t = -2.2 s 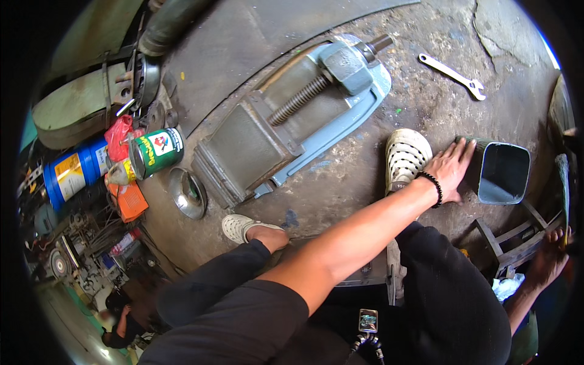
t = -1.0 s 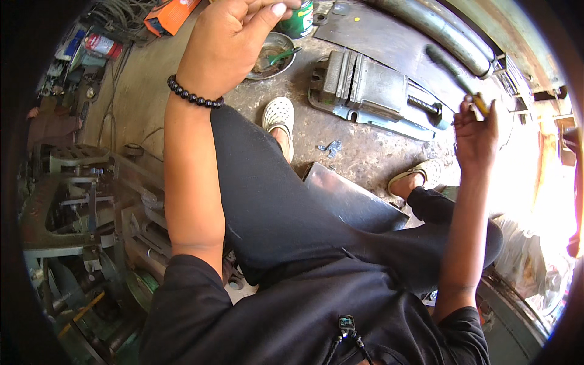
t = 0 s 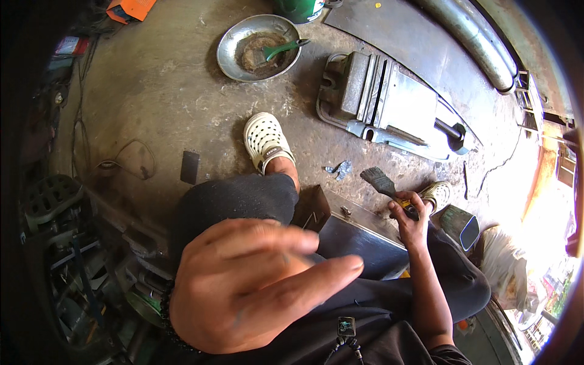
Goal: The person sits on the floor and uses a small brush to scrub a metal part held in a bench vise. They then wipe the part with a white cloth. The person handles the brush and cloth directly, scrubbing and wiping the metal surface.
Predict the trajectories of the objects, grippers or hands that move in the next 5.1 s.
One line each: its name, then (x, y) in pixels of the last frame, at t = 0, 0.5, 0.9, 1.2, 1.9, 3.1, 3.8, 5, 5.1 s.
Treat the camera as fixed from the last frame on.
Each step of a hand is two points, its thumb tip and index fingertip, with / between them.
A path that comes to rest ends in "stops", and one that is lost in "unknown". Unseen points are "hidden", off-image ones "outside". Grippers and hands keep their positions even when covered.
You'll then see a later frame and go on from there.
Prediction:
paintbrush with yellow and black handle: (391, 192) (397, 196) (404, 194) (373, 172) (327, 139) (364, 143) (350, 135) (364, 146) (359, 150)
left hand: (316, 286)/(342, 260) (309, 299)/(324, 277) (362, 321)/(390, 296) (374, 317)/(400, 273) (380, 317)/(403, 279) (377, 335)/(400, 304) (379, 330)/(403, 303) (376, 341)/(401, 319) (385, 335)/(410, 309)
right hand: (390, 202)/(395, 196) (390, 206)/(396, 195) (401, 199)/(409, 192) (374, 184)/(376, 169) (330, 154)/(327, 140) (363, 146)/(364, 140) (340, 135)/(342, 129) (360, 156)/(363, 148) (356, 160)/(357, 152)

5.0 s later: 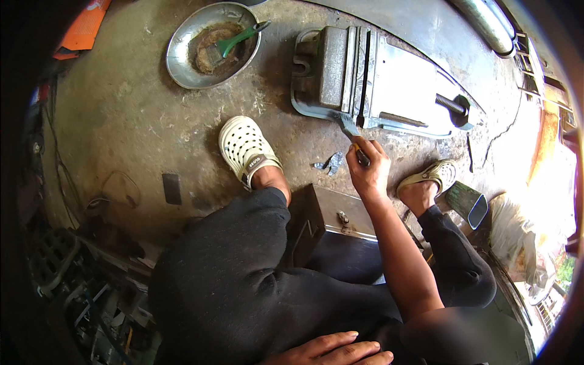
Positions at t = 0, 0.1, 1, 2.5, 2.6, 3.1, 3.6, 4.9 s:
paintbrush with yellow and black handle: (354, 140) (349, 144) (356, 145) (355, 143) (353, 144) (303, 122) stops
right hand: (351, 152)/(354, 143) (347, 157)/(348, 147) (354, 158)/(355, 146) (356, 161)/(356, 149) (353, 158)/(353, 147) (304, 137)/(303, 123) (302, 139)/(301, 123) (300, 131)/(299, 118)

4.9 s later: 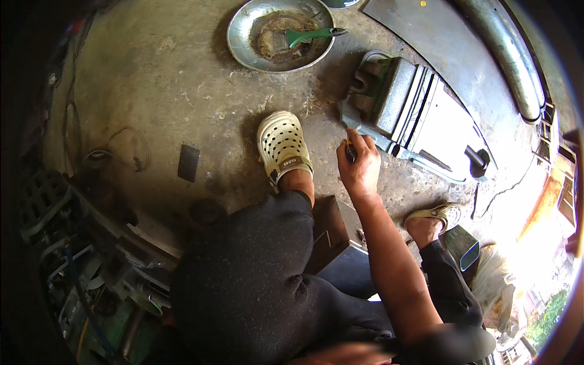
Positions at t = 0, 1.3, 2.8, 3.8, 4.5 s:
paintbrush with yellow and black handle: (349, 140) (364, 165) (368, 158) stops
left hand: outside outside (354, 364)/(388, 340) unknown
right hand: (346, 145)/(349, 132) (359, 181)/(361, 168) (357, 166)/(363, 157) (358, 167)/(367, 154) (361, 164)/(367, 152)

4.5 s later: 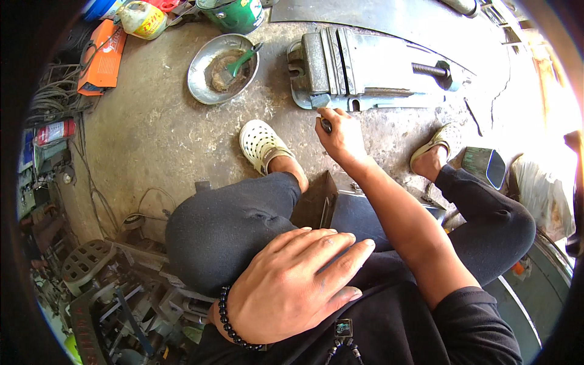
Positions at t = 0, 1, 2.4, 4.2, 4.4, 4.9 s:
left hand: (355, 293)/(367, 242) (350, 300)/(363, 249) (356, 301)/(377, 251) (350, 299)/(367, 254) (353, 291)/(368, 244) (351, 291)/(368, 244)
right hand: (317, 120)/(319, 110) (319, 131)/(322, 122) (316, 126)/(322, 121) (329, 123)/(333, 114) stops

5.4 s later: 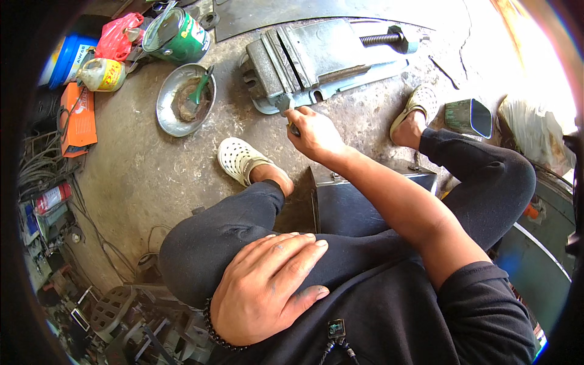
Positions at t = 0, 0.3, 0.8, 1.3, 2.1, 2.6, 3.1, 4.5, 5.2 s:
paintbrush with yellow and black handle: (290, 117) (280, 122) (297, 124) (292, 112) (296, 121) (282, 134) (285, 131) (261, 54) (280, 97)
right hand: (288, 130)/(290, 119) (290, 150)/(282, 132) (303, 141)/(301, 135) (297, 132)/(295, 127) (303, 142)/(298, 137) (291, 159)/(286, 152) (293, 147)/(289, 140) (262, 45)/(263, 41) (287, 98)/(287, 91)

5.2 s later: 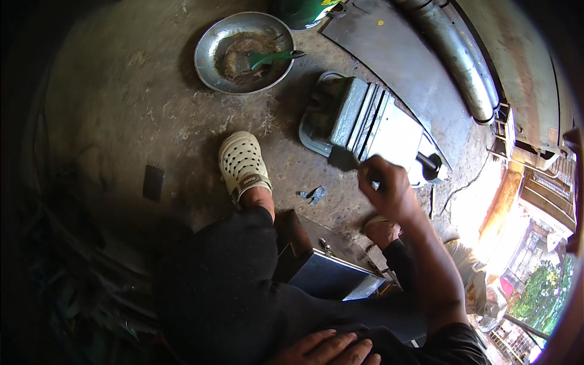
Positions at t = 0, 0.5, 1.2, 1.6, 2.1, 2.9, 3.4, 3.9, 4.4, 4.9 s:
paintbrush with yellow and black handle: (356, 165) (377, 90) (376, 100) (373, 102) (351, 171) (337, 193) (385, 62) (349, 179) (373, 91) (372, 236)
left hand: outside/(370, 356) outside/(380, 351) outside/(378, 353) outside/(380, 353) outside/(375, 360) outside/(374, 360) outside/(379, 354) outside outside/(374, 360) (341, 358)/(355, 331)
right hand: (362, 174)/(366, 167) (376, 100)/(380, 91) (380, 100)/(385, 92) (369, 112)/(375, 104) (354, 178)/(359, 170) (343, 194)/(348, 185) (384, 68)/(390, 65) (353, 186)/(358, 179) (371, 103)/(377, 95) (373, 244)/(379, 235)

